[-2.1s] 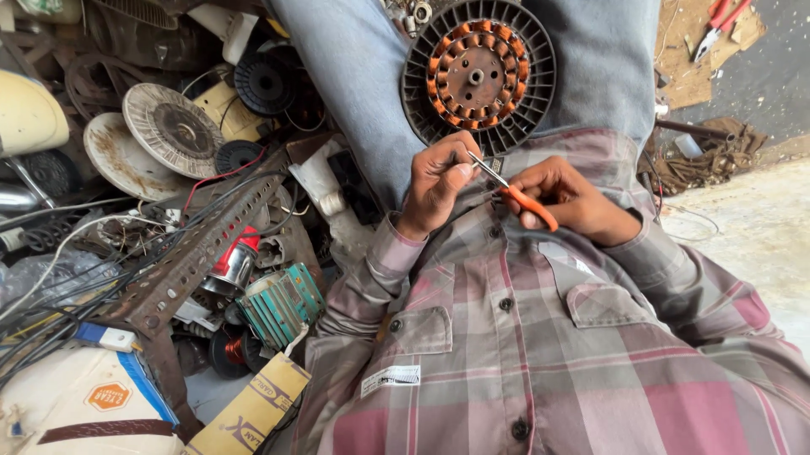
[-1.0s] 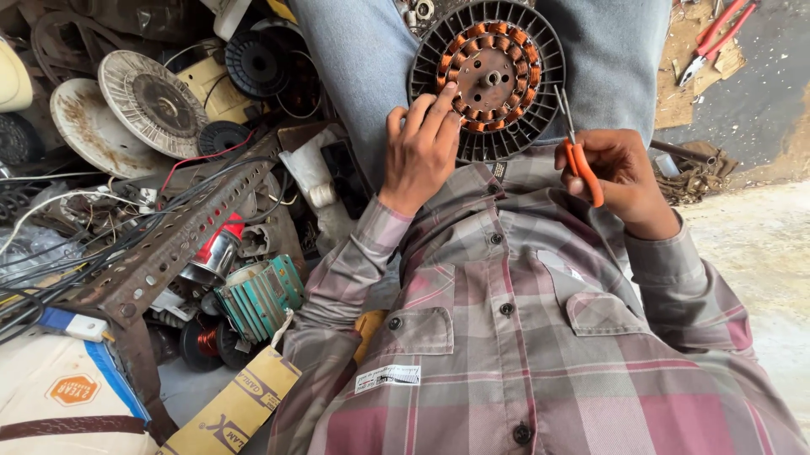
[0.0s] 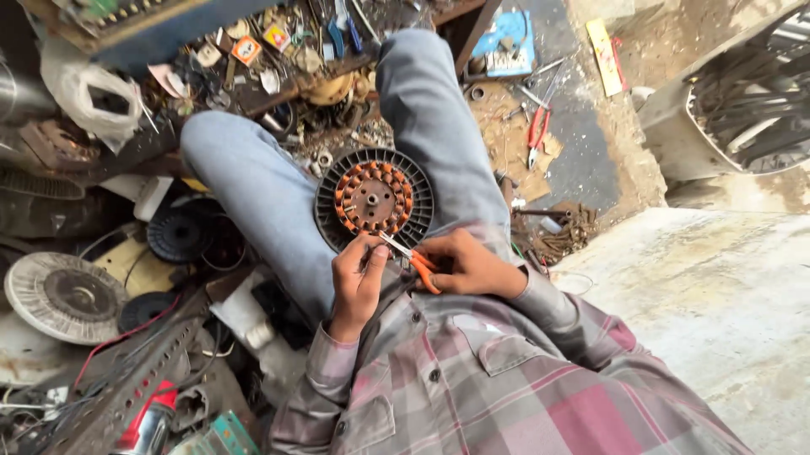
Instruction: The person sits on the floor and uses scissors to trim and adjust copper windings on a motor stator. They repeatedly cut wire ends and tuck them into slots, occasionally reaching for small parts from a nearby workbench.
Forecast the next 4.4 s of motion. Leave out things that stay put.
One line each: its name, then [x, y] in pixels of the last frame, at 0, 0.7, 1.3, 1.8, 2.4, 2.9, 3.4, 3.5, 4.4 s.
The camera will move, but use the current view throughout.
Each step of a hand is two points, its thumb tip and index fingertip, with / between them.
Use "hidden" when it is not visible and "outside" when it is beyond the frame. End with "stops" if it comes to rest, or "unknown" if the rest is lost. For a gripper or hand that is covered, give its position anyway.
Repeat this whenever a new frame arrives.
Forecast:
orange-handled scissors: [414, 258] [403, 267] [407, 271] [411, 271] [437, 199] [402, 212] stops
small white insulation sleeve: hidden hidden hidden [387, 248] [387, 248] [418, 267] [437, 278] [437, 277] hidden
left hand: [383, 244]/[386, 245] [401, 243]/[396, 243] [391, 246]/[393, 257] [386, 255]/[387, 268] [383, 254]/[391, 256] [416, 280]/[423, 279] [433, 276]/[428, 279] [435, 277]/[428, 280] [401, 245]/[387, 238]
right hand: [423, 285]/[416, 267] [434, 289]/[426, 271] [438, 294]/[429, 285] [448, 295]/[445, 293] [453, 209]/[471, 210] [446, 246]/[442, 241] [439, 276]/[438, 268] [440, 275]/[436, 265] [482, 207]/[483, 210]

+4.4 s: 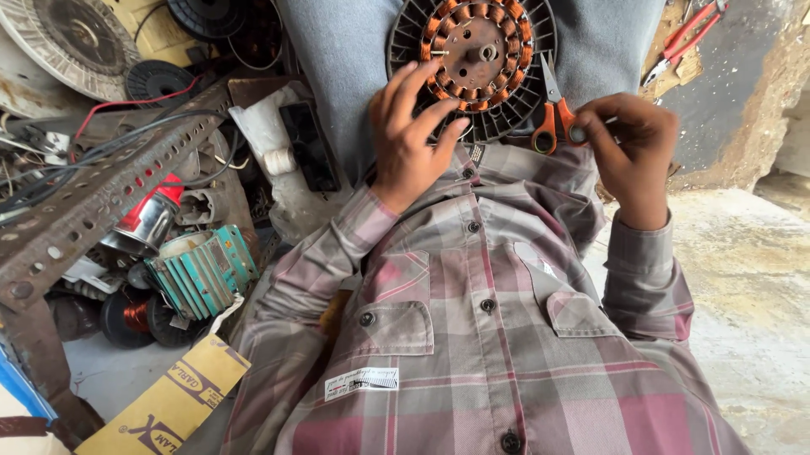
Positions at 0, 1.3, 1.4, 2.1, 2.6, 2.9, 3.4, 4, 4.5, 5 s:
copper-wound motor stator: [477, 52] [481, 49] [483, 48] [488, 48] [490, 48] [490, 47] [490, 47] [494, 53] [498, 61] [500, 62]
small white insulation sleeve: hidden [534, 99] [532, 97] [543, 96] [541, 98] [540, 95] [556, 92] [559, 97] [567, 90] [559, 90]
left hand: [466, 120]/[452, 105] [510, 94]/[510, 89] [515, 92]/[514, 84] [524, 91]/[522, 81] [525, 91]/[523, 81] [528, 91]/[524, 81] [535, 90]/[532, 83] [534, 97]/[535, 76] [534, 95]/[535, 83] [539, 91]/[540, 79]
right hand: [584, 113]/[582, 116] [544, 99]/[550, 91] [543, 98]/[550, 89] [552, 93]/[555, 91] [549, 96]/[552, 95] [547, 93]/[552, 92] [564, 94]/[568, 90] [566, 99]/[572, 92] [577, 92]/[580, 87] [567, 89]/[572, 81]

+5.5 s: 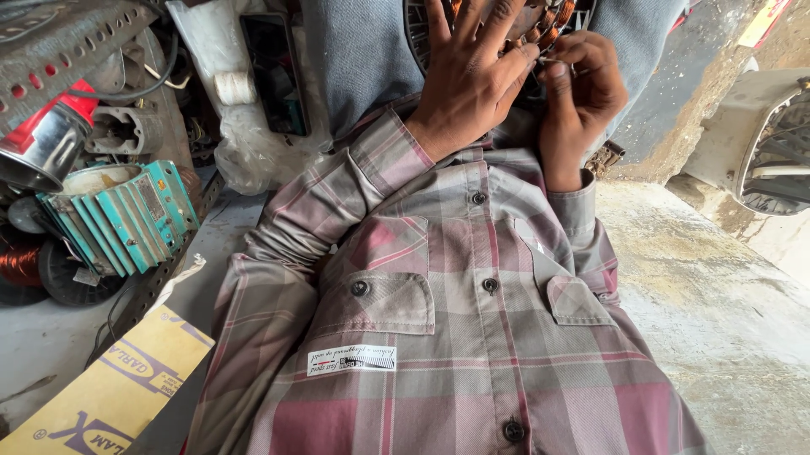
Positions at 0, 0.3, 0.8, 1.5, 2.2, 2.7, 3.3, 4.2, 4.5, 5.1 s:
copper-wound motor stator: [513, 10] [510, 7] [511, 4] outside outside outside outside outside outside outside
small white insulation sleeve: hidden hidden hidden hidden hidden [496, 108] [552, 82] [543, 61] [544, 57] [550, 54]
left hand: [527, 61]/[528, 48] [510, 64]/[517, 35] [507, 64]/[515, 48] [508, 60]/[503, 59] outside [492, 99]/[499, 107] [498, 73]/[498, 50] [514, 54]/[518, 43] [528, 59]/[531, 49] [535, 55]/[538, 41]
right hand: [555, 59]/[558, 55] [536, 56]/[544, 51] [529, 57]/[538, 59] [513, 70]/[519, 59] [539, 68]/[545, 69] [488, 119]/[508, 110] [551, 89]/[558, 80] [553, 57]/[558, 49] [558, 52]/[571, 48] [563, 54]/[568, 55]

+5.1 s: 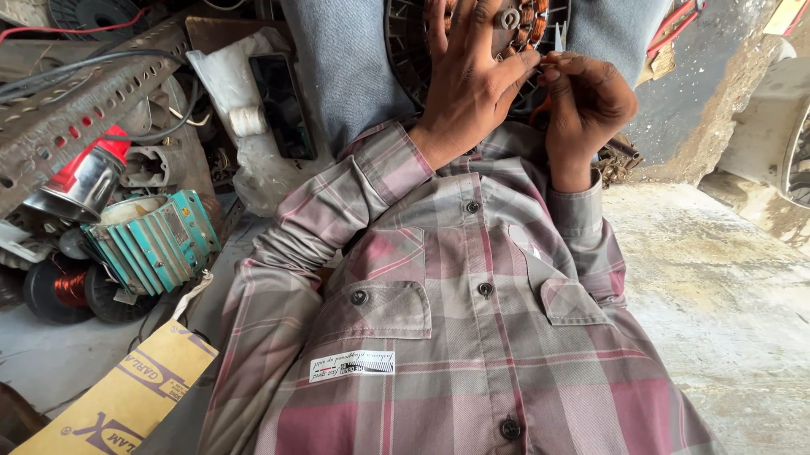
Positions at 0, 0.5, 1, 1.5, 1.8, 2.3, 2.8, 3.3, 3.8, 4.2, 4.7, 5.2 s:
small white insulation sleeve: [543, 66] [534, 65] [525, 67] hidden hidden hidden hidden hidden hidden hidden hidden hidden
left hand: [529, 67]/[531, 54] [518, 71]/[520, 46] [513, 75]/[519, 47] [520, 74]/[517, 55] [515, 67]/[508, 56] [505, 55]/[497, 45] [506, 56]/[500, 50] [501, 52]/[494, 49] [498, 41]/[494, 37] [521, 74]/[498, 47] [519, 58]/[508, 58] [514, 53]/[504, 47]
right hand: [556, 64]/[561, 65] [539, 62]/[546, 66] [530, 67]/[542, 52] [548, 51]/[552, 45] [516, 41]/[525, 34] [509, 55]/[523, 45] [504, 51]/[519, 43] [513, 53]/[521, 45] [509, 69]/[516, 65] [536, 36]/[534, 26] [519, 37]/[524, 35] [526, 50]/[530, 48]

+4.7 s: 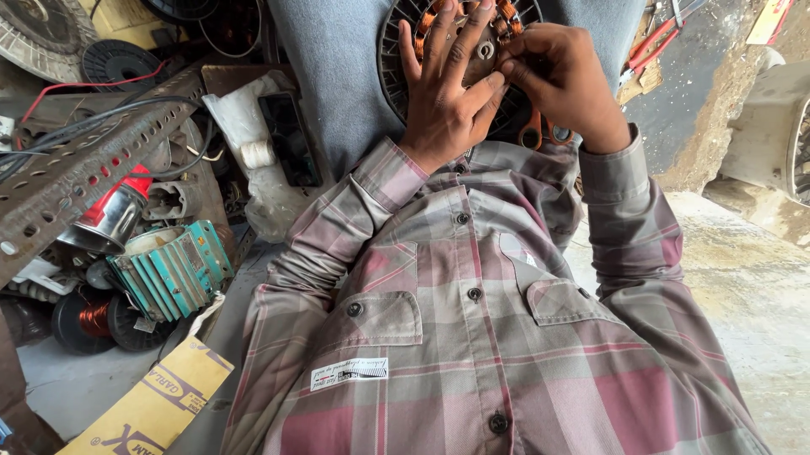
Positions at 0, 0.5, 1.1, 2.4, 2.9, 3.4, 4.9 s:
copper-wound motor stator: [470, 45] [469, 47] [487, 47] [516, 47] [515, 49] stops
left hand: [507, 82]/[497, 84] [501, 78]/[492, 74] [521, 82]/[509, 74] [555, 89]/[539, 91] [549, 95]/[539, 94] [550, 98]/[546, 90] [548, 95]/[548, 89]
right hand: [505, 64]/[509, 62] [513, 75]/[516, 73] [535, 86]/[509, 78] [558, 83]/[543, 73] [558, 80]/[566, 94] [568, 98]/[569, 83] [557, 98]/[563, 99]

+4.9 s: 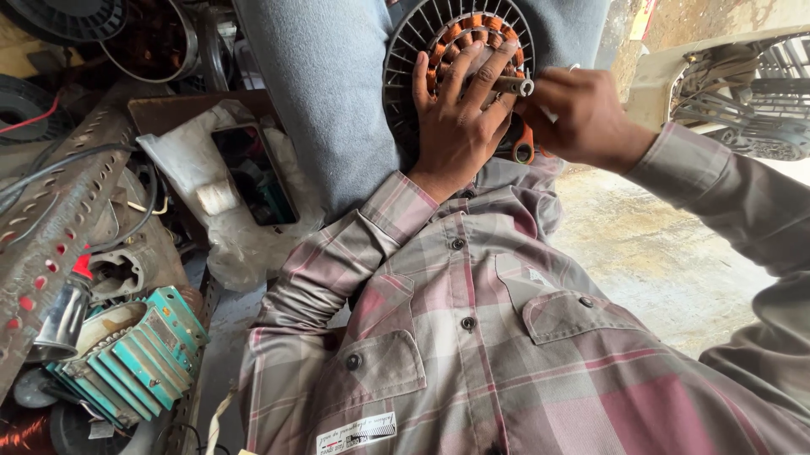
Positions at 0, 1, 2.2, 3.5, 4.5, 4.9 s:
copper-wound motor stator: [475, 66] [467, 73] [452, 75] [439, 68] [416, 66] [413, 67]
left hand: [513, 105]/[512, 99] [501, 107]/[501, 106] [487, 108]/[483, 107] [472, 105]/[471, 97] [436, 123]/[424, 110] [428, 100]/[416, 99]
right hand: [519, 106]/[522, 106] [510, 102]/[510, 117] [492, 105]/[492, 121] [487, 118]/[493, 105] [474, 97]/[480, 97] [476, 117]/[481, 110]

